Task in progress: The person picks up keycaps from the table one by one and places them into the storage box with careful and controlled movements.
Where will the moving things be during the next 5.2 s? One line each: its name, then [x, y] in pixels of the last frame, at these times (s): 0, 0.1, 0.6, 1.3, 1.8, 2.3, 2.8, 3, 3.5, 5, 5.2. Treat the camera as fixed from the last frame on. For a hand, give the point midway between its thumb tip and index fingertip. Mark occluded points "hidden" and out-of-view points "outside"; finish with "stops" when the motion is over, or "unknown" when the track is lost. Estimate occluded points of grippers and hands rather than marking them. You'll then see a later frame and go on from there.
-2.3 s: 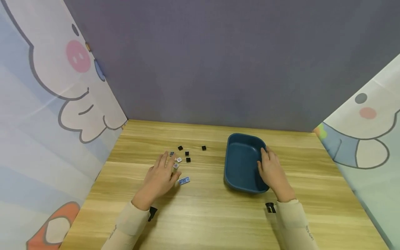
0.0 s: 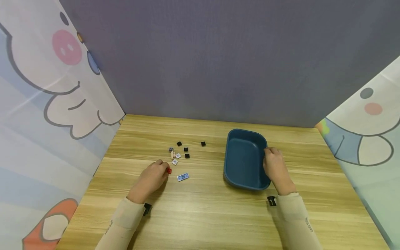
red keycap: [169, 171] [170, 171] [184, 159] [234, 161] [235, 165] [236, 168] stops
left hand: [164, 175] [165, 174] [181, 163] [232, 165] [241, 168] [235, 165] [212, 159] [197, 160] [170, 166] [171, 169] [176, 166]

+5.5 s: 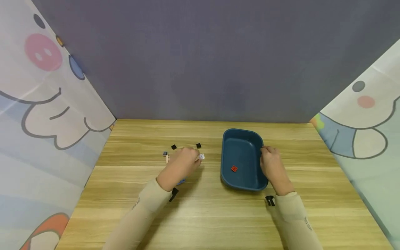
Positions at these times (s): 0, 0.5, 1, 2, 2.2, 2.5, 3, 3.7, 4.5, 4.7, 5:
white square keycap: [202, 156] [234, 167] [234, 171] [234, 178] stops
long light blue keycap: [181, 182] [181, 182] [181, 182] [181, 182] [181, 182] [181, 182] [180, 181] [179, 181] [207, 153] [219, 149] [233, 146]
left hand: [196, 164] [230, 172] [238, 177] [185, 171] [175, 177] [170, 186] [170, 190] [170, 189] [201, 160] [213, 154] [227, 151]

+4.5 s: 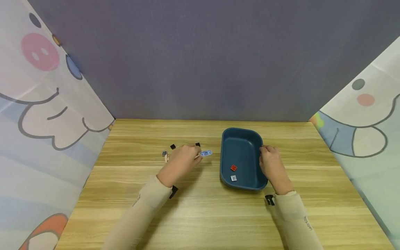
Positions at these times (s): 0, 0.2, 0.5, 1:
long light blue keycap: [206, 153] [218, 148] [231, 146] [244, 145]
left hand: [200, 159] [212, 154] [226, 151] [241, 149]

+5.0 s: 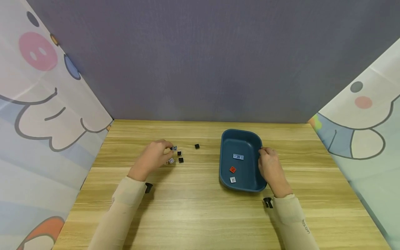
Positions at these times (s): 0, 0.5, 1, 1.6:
gray keycap: [174, 148] [203, 145] [234, 153] [240, 168]
left hand: [171, 152] [201, 148] [233, 156] [239, 158]

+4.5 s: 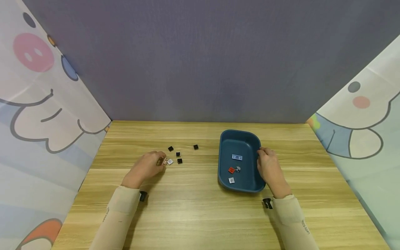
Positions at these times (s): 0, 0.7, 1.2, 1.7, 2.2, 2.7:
long beige keycap: [165, 161] [165, 161] [167, 158] [182, 154] [212, 146] [239, 152]
left hand: [162, 165] [160, 169] [162, 164] [178, 159] [209, 151] [233, 157]

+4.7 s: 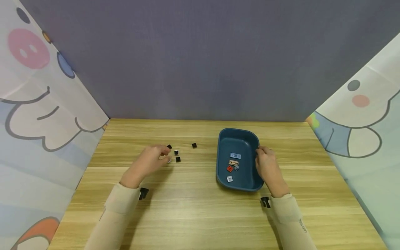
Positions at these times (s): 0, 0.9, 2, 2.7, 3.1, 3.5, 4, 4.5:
white square keycap: hidden [168, 160] [173, 156] [200, 153] [223, 159] [240, 168] [239, 171] [238, 174]
left hand: [167, 157] [164, 168] [169, 163] [196, 158] [220, 165] [237, 173] [242, 175] [238, 173]

